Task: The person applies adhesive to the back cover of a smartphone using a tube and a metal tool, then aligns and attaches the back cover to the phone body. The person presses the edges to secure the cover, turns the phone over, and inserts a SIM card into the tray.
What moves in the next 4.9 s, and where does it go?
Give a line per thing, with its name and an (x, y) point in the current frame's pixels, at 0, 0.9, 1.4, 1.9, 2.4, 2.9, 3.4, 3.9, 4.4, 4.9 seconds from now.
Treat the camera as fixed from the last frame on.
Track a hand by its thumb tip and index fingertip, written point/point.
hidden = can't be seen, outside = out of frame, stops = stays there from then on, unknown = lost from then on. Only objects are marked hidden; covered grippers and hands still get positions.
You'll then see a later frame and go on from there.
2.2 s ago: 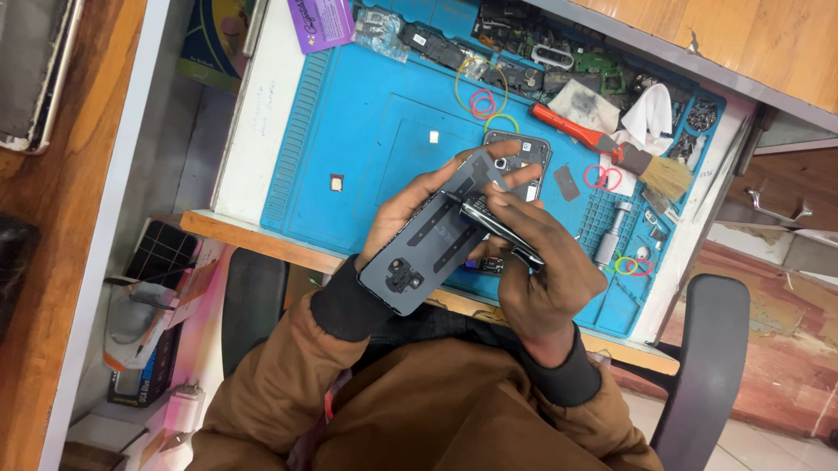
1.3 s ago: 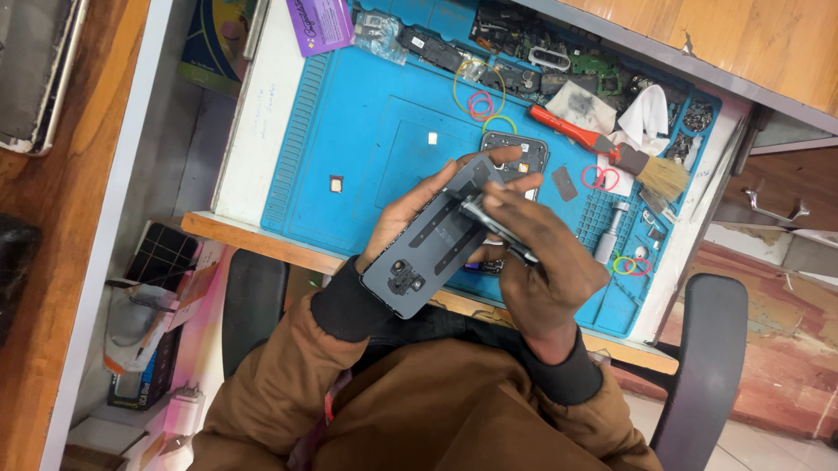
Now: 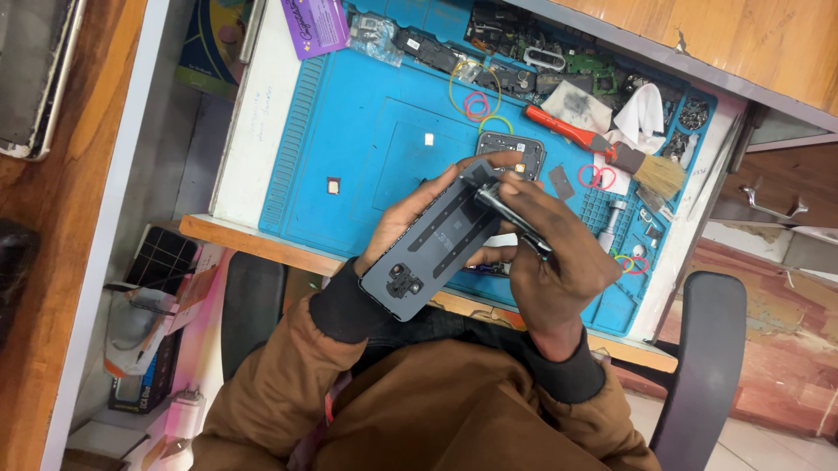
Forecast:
dark gray phone back cover: (433, 241) (434, 242) (435, 242) (434, 243) (428, 226) (402, 228) (444, 203) (453, 214) stops
black adhesive tube: (511, 217) (513, 223) (523, 215) (526, 214) (592, 187) (500, 215) (558, 192) (497, 203) (478, 211) (474, 219)
left hand: (446, 166)/(503, 159) (451, 165)/(512, 158) (455, 164)/(514, 163) (452, 165)/(518, 156) (408, 154)/(469, 111) (333, 187)/(357, 123) (363, 163)/(405, 105) (385, 172)/(441, 116) (391, 173)/(454, 132) (392, 174)/(455, 133)
right hand: (527, 224)/(515, 186) (525, 221)/(512, 190) (534, 211)/(529, 185) (541, 220)/(530, 182) (601, 196)/(599, 163) (520, 231)/(508, 193) (575, 210)/(568, 173) (480, 199)/(497, 166) (494, 210)/(479, 172) (483, 210)/(473, 183)

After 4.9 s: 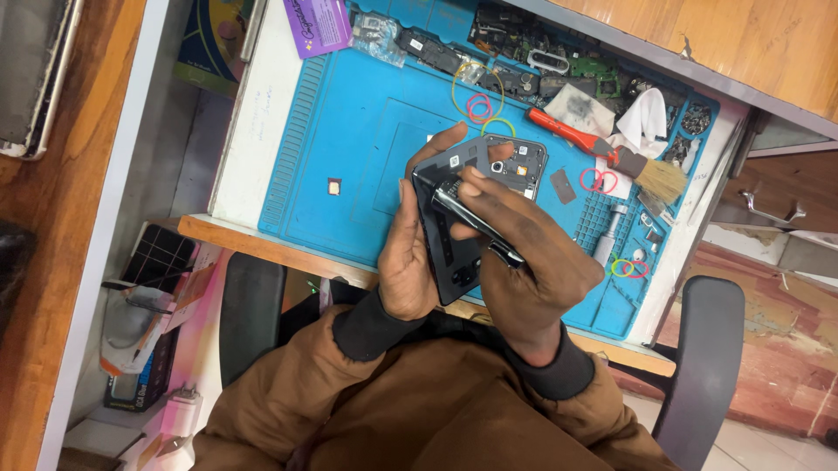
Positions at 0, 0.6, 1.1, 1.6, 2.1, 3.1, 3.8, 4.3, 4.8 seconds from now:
black adhesive tube: (477, 222) (494, 214) (485, 221) (506, 206) (499, 212) (504, 208) (503, 214) (521, 202) (528, 195)
left hand: (394, 176)/(458, 135) (396, 178)/(460, 136) (398, 180)/(461, 137) (400, 181)/(461, 136) (398, 181)/(460, 128) (396, 185)/(455, 117) stops
right hand: (485, 212)/(475, 186) (504, 202)/(497, 170) (492, 216)/(487, 187) (508, 196)/(514, 166) (499, 200)/(505, 175) (511, 200)/(513, 172) (511, 202)/(513, 172) (515, 190)/(530, 162) (519, 183)/(538, 155)

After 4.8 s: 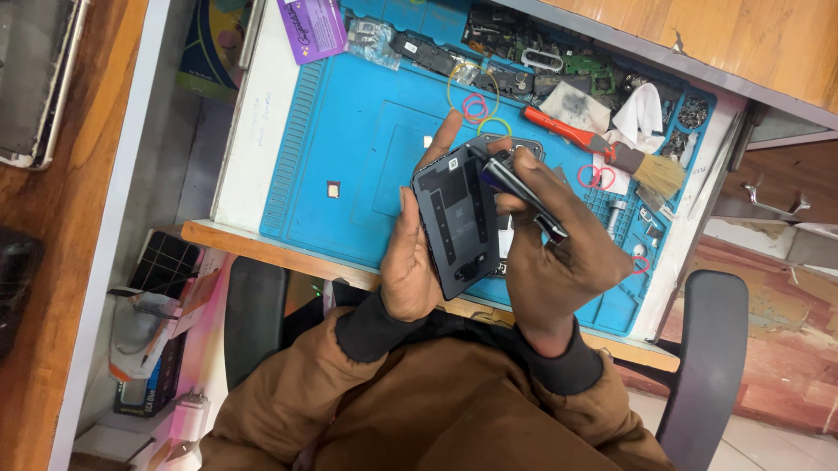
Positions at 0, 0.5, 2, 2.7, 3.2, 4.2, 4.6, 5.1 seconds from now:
dark gray phone back cover: (457, 217) (457, 218) (457, 219) (447, 213) (488, 206) (472, 218) (461, 209) (462, 209)
black adhesive tube: (522, 195) (518, 202) (532, 196) (592, 195) (620, 188) (600, 209) (459, 260) (451, 261)
left hand: (394, 184)/(452, 121) (398, 188)/(456, 117) (397, 191)/(457, 127) (387, 208)/(383, 130) (459, 245)/(379, 153) (441, 180)/(502, 147) (427, 173)/(488, 137) (432, 170)/(491, 134)
right hand: (513, 183)/(531, 155) (511, 193)/(526, 163) (524, 183)/(544, 157) (595, 196)/(595, 167) (651, 197)/(656, 161) (585, 200)/(607, 175) (451, 247)/(451, 225) (456, 250)/(442, 229)

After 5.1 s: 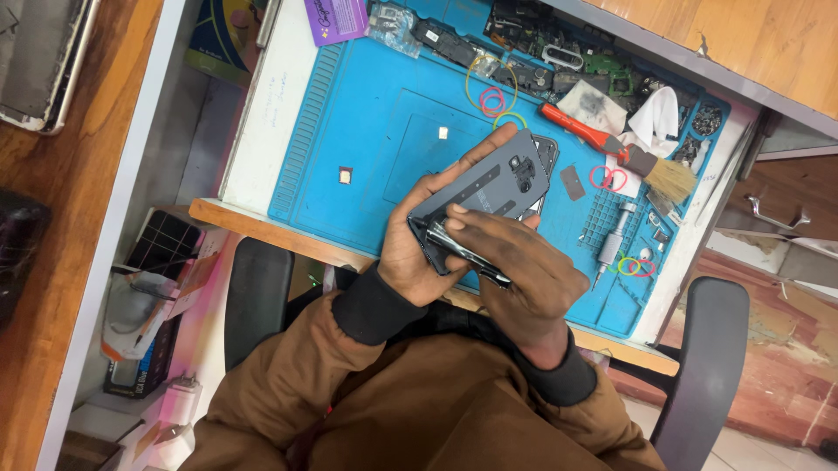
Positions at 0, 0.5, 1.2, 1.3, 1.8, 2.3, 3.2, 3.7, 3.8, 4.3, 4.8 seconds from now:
black adhesive tube: (465, 254) (475, 247) (478, 247) (474, 251) (482, 248) (491, 244) (499, 241) (499, 240) (494, 244) (505, 235) (496, 245)
left hand: (451, 160)/(510, 126) (455, 163)/(512, 128) (453, 166)/(510, 129) (451, 161)/(512, 130) (454, 166)/(509, 129) (459, 163)/(514, 130) (465, 159)/(521, 117) (462, 166)/(521, 130) (459, 167)/(514, 128) (466, 150)/(528, 120) (449, 177)/(496, 150)
right hand: (470, 242)/(459, 220) (463, 241)/(468, 216) (475, 237)/(472, 217) (478, 240)/(471, 218) (470, 239)/(475, 216) (484, 234)/(485, 212) (502, 235)/(495, 209) (493, 234)/(496, 209) (504, 238)/(493, 210) (506, 231)/(505, 204) (494, 233)/(495, 210)

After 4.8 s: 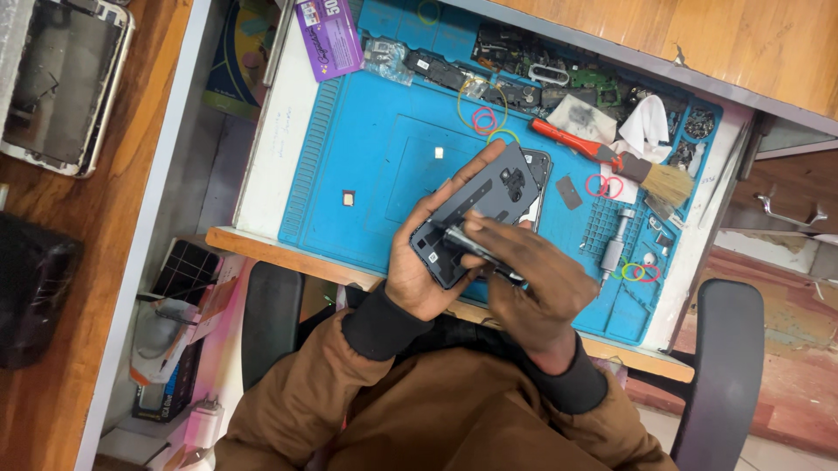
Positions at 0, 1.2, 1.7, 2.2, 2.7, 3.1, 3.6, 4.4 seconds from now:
black adhesive tube: (483, 255) (505, 236) (508, 235) (512, 230) (517, 227) (511, 236) (527, 225) (517, 230)
left hand: (438, 194)/(484, 165) (447, 189)/(495, 154) (446, 188)/(498, 151) (447, 180)/(499, 154) (450, 180)/(500, 153) stops
right hand: (483, 244)/(478, 221) (507, 232)/(502, 208) (505, 230)/(506, 205) (511, 229)/(510, 202) (514, 224)/(515, 195) (501, 225)/(507, 204) (524, 220)/(529, 191) (515, 222)/(515, 197)

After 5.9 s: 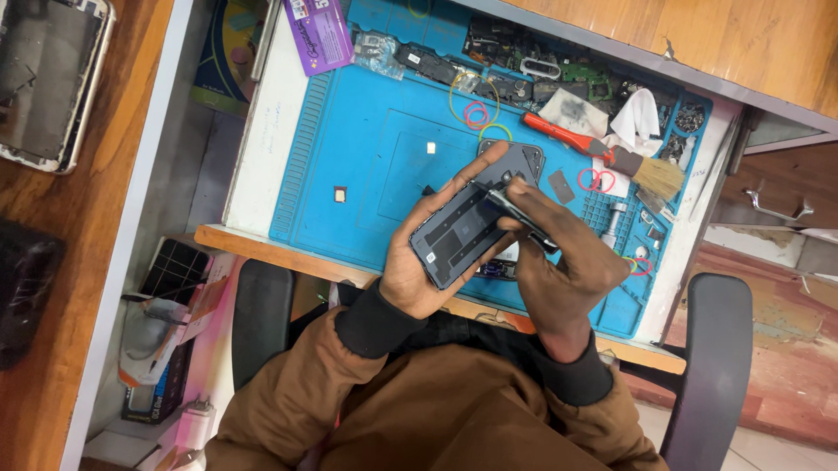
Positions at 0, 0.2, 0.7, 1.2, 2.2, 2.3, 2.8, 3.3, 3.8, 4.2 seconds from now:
dark gray phone back cover: (474, 216) (474, 217) (473, 217) (472, 220) (457, 236) stops
black adhesive tube: (521, 218) (529, 211) (532, 210) (560, 209) (529, 227) (525, 228) (534, 225) (538, 225) (521, 235) (538, 223)
left hand: (442, 182)/(495, 152) (438, 187)/(494, 151) (439, 188)/(494, 154) (440, 188)/(498, 145) (444, 181)/(504, 152) (447, 179)/(502, 153) (452, 187)/(507, 151) (452, 181)/(513, 151) (450, 183)/(504, 151) (455, 179)/(518, 141)
right hand: (512, 211)/(520, 185) (530, 213)/(530, 179) (536, 213)/(533, 180) (551, 201)/(566, 182) (521, 214)/(528, 193) (511, 217)/(524, 198) (518, 212)/(532, 193) (525, 211)/(539, 192) (514, 222)/(521, 202) (541, 214)/(541, 190)

